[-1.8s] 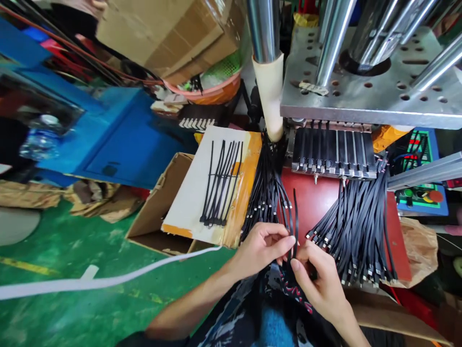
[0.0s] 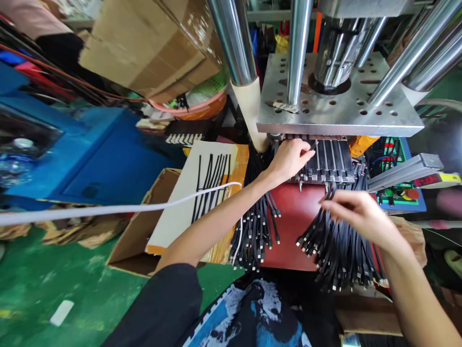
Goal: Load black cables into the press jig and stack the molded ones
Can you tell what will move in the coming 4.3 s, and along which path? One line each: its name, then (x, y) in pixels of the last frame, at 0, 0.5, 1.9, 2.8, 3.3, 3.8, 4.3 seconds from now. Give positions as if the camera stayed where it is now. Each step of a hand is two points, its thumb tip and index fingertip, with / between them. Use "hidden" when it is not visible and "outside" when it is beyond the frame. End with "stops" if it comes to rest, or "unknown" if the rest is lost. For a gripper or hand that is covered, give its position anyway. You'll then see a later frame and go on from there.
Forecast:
pair of black flat cables: (309, 154) (323, 154) (323, 159) (318, 155) stops
pair of black flat cables: hidden hidden hidden hidden (309, 233) (314, 236) (307, 243)
left hand: (313, 151)/(306, 160) (310, 189)/(321, 180) (322, 141)/(319, 139) (282, 227)/(277, 242) (322, 254)/(321, 268) (299, 291)/(286, 302) (316, 225)/(320, 232)
right hand: (320, 206)/(331, 219) (317, 154)/(322, 163) unknown

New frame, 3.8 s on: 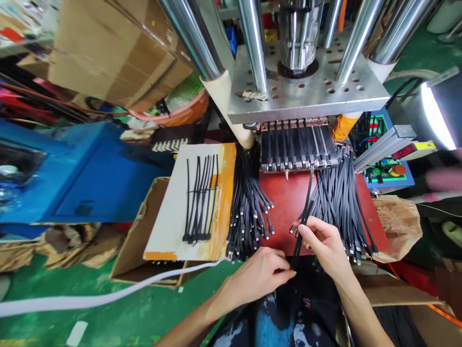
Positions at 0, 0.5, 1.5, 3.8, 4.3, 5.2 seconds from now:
pair of black flat cables: (304, 222) (293, 227) (310, 145) (326, 143) stops
left hand: (295, 275)/(282, 287) (297, 208)/(303, 214) (304, 138)/(302, 142) (324, 132)/(317, 122) (324, 132)/(320, 120) (304, 140)/(316, 131)
right hand: (297, 227)/(293, 234) (295, 241)/(287, 243) (322, 181)/(338, 192) unknown

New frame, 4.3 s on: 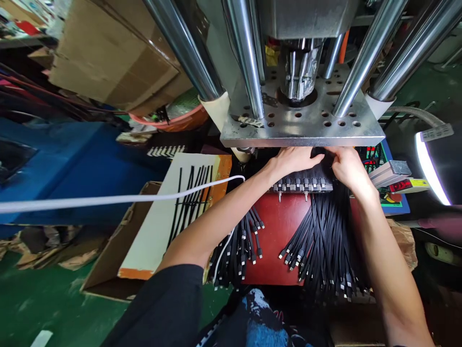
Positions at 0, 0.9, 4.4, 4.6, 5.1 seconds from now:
left hand: (322, 155)/(319, 142) (301, 165)/(313, 155) (222, 228)/(224, 233) (222, 223)/(222, 233) (222, 221)/(222, 232)
right hand: (333, 157)/(318, 147) (329, 165)/(317, 144) (358, 244)/(365, 230) (260, 234)/(271, 222) (253, 224)/(257, 229)

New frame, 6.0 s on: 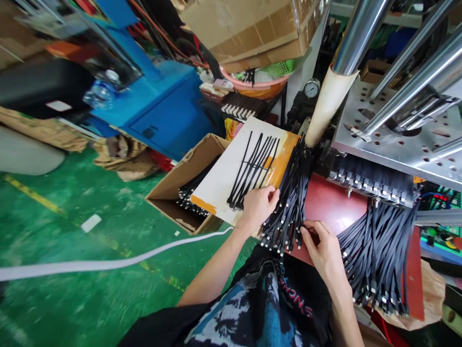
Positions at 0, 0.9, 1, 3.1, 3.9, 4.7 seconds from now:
left hand: (278, 191)/(274, 200) (278, 192)/(274, 199) (278, 192)/(274, 199) (278, 195)/(275, 200) (278, 192)/(272, 198) (292, 209)/(285, 187)
right hand: (302, 230)/(300, 228) (283, 262)/(293, 232) (284, 259)/(295, 231) unknown

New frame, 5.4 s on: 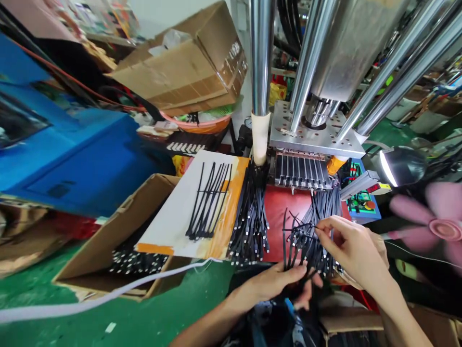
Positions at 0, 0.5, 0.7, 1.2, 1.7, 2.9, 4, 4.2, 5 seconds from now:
molded set of black cables joined by a runner: (301, 241) (304, 262) (299, 282) (236, 191) (215, 195) stops
pair of black flat cables: hidden hidden hidden hidden hidden (293, 250) (292, 231) (285, 229) (284, 163)
left hand: (305, 268)/(314, 290) (312, 299)/(306, 321) (285, 330)/(284, 336) (202, 233)/(213, 225) (216, 242)/(222, 230) (298, 232)/(304, 241) (300, 220)/(297, 223) (297, 216)/(292, 220) (276, 170)/(280, 159)

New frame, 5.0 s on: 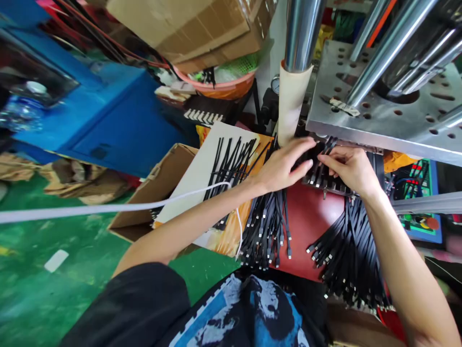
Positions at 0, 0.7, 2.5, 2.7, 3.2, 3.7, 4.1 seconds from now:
pair of black flat cables: (321, 156) (316, 157) (314, 163) (316, 164) (316, 159) stops
left hand: (307, 163)/(316, 149) (308, 181)/(312, 177) (323, 139)/(320, 138) (314, 151)/(311, 148) (281, 195)/(272, 201) (300, 225)/(285, 236) (307, 287)/(297, 296)
right hand: (315, 157)/(322, 168) (318, 155)/(321, 153) (335, 136)/(326, 129) (343, 164)/(336, 150) (362, 247)/(362, 254) (320, 283)/(323, 295) (316, 271)/(311, 272)

